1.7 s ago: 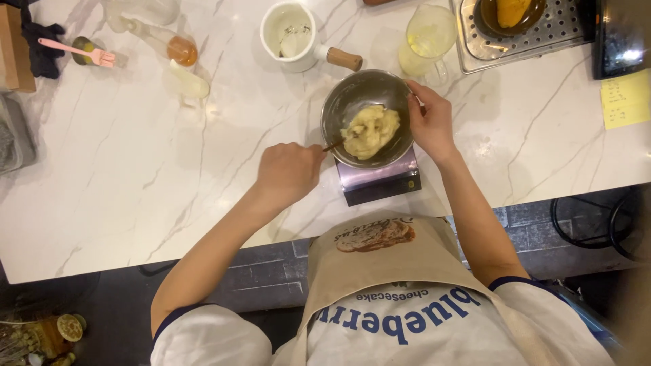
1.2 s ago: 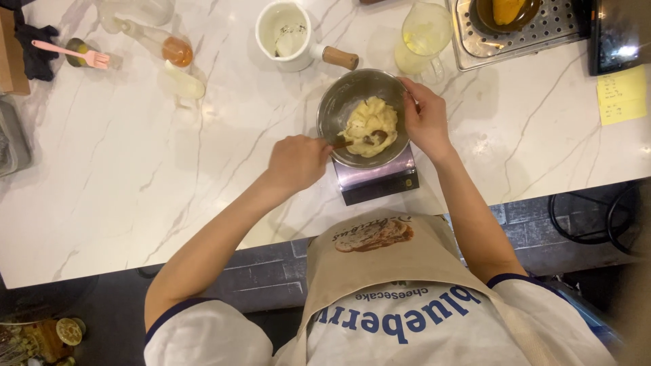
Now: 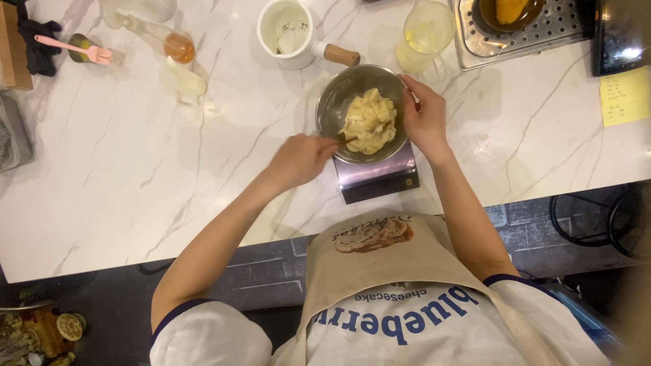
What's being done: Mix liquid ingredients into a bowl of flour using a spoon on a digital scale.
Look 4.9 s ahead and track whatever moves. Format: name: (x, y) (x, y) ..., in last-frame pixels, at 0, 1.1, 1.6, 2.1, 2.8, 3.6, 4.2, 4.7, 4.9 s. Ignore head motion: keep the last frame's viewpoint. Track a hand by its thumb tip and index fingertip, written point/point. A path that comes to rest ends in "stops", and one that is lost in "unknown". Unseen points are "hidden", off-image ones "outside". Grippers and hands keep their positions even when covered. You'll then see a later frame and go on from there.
steel mixing bowl with yellow dough: (363, 114) (357, 109) (355, 108) (355, 108) (355, 109) (353, 109) (349, 120) stops
small brown wooden spoon: (345, 142) (336, 102) (357, 118) (352, 118) (353, 118) (349, 138) (349, 150) (337, 129) (332, 112)
left hand: (332, 148)/(332, 148) (323, 127)/(322, 128) (347, 140)/(340, 141) (341, 151)/(340, 144) (344, 151)/(344, 146) (338, 163)/(337, 159) (324, 177)/(326, 179) (316, 142)/(317, 144) (308, 125)/(308, 126)
right hand: (405, 91)/(402, 76) (398, 122)/(403, 108) (393, 126)/(400, 113) (393, 125)/(400, 112) (392, 126)/(400, 112) (391, 125)/(398, 111) (392, 116)/(392, 103) (392, 119)/(392, 95) (395, 119)/(394, 91)

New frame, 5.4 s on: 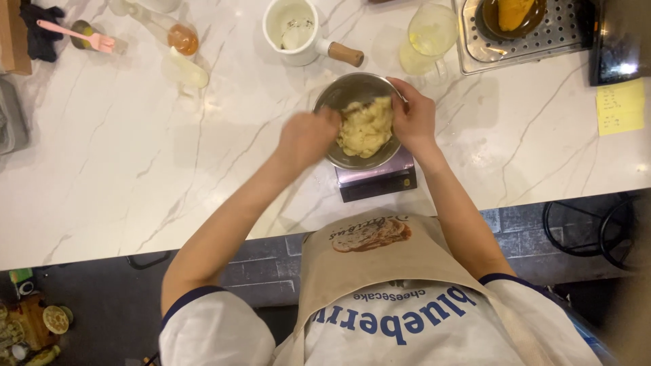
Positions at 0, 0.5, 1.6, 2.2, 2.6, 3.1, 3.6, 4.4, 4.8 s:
steel mixing bowl with yellow dough: (360, 121) (359, 121) (359, 114) (360, 112) (351, 110) (353, 110) (350, 116) (359, 119) (359, 115)
small brown wooden spoon: (347, 112) (348, 150) (350, 151) (342, 122) (345, 104) (339, 151) (312, 120) (339, 155) (339, 149)
left hand: (322, 125)/(325, 120) (318, 173)/(319, 173) (313, 170)/(320, 156) (321, 143)/(317, 143) (325, 124)/(326, 126) (303, 168)/(305, 159) (298, 138)/(294, 144) (308, 177)/(320, 159) (313, 151)/(312, 152)
right hand: (394, 95)/(390, 80) (394, 91)/(388, 76) (405, 91)/(401, 81) (413, 131)/(423, 110) (396, 110)/(392, 90) (397, 88)/(387, 76) (395, 142)/(415, 110) (399, 97)/(391, 87) (401, 90)/(396, 78)

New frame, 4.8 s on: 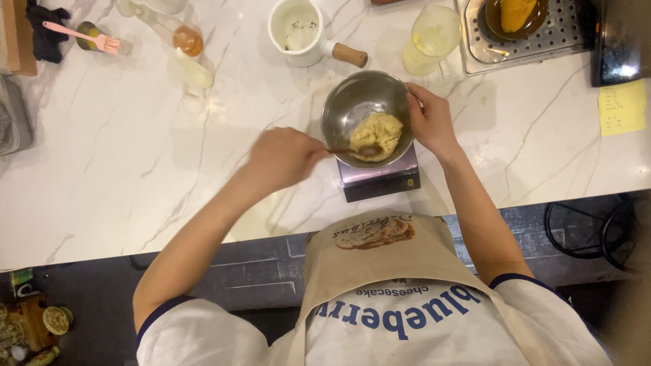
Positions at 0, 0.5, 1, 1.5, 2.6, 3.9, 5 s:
steel mixing bowl with yellow dough: (368, 119) (369, 122) (361, 123) (311, 155) (285, 160) (279, 167) (275, 166)
small brown wooden spoon: (348, 151) (348, 121) (366, 127) (281, 157) (261, 160) (261, 162) (266, 163)
left hand: (323, 153)/(321, 154) (320, 133)/(321, 136) (339, 151)/(340, 138) (252, 183)/(258, 169) (238, 175)/(243, 170) (236, 177)/(238, 178) (238, 183)/(239, 186)
right hand: (408, 95)/(404, 84) (409, 99)/(404, 91) (399, 134)/(398, 111) (357, 155)/(349, 125) (328, 160)/(329, 141) (324, 167)/(326, 141) (321, 166)/(317, 141)

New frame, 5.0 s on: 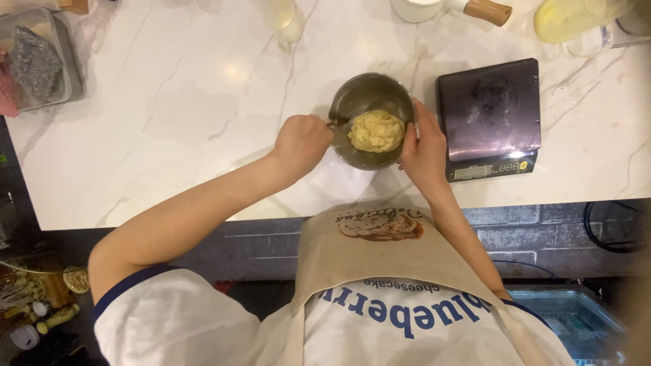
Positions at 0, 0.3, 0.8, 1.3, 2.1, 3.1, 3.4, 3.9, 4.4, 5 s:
steel mixing bowl with yellow dough: (371, 121) (373, 119) (385, 122) (383, 126) (378, 125) (374, 119) (373, 115) (376, 105) (373, 96) (378, 97)
small brown wooden spoon: (339, 122) (348, 155) (355, 129) (371, 136) (390, 143) (381, 133) (371, 151) (351, 108) (382, 117) (356, 120)
left hand: (307, 142)/(308, 145) (339, 157)/(342, 158) (333, 149)/(337, 138) (353, 156)/(358, 139) (371, 160)/(365, 155) (351, 146)/(350, 142) (337, 158)/(335, 154) (312, 125)/(315, 119) (352, 133)/(351, 130) (317, 132)/(322, 128)
right hand: (410, 126)/(410, 98) (412, 127)/(414, 97) (424, 134)/(430, 113) (421, 137)/(426, 115) (419, 132)/(416, 112) (416, 133)/(419, 108) (418, 108)/(417, 88) (423, 118)/(444, 89) (413, 75)/(410, 65) (398, 53)/(394, 34)

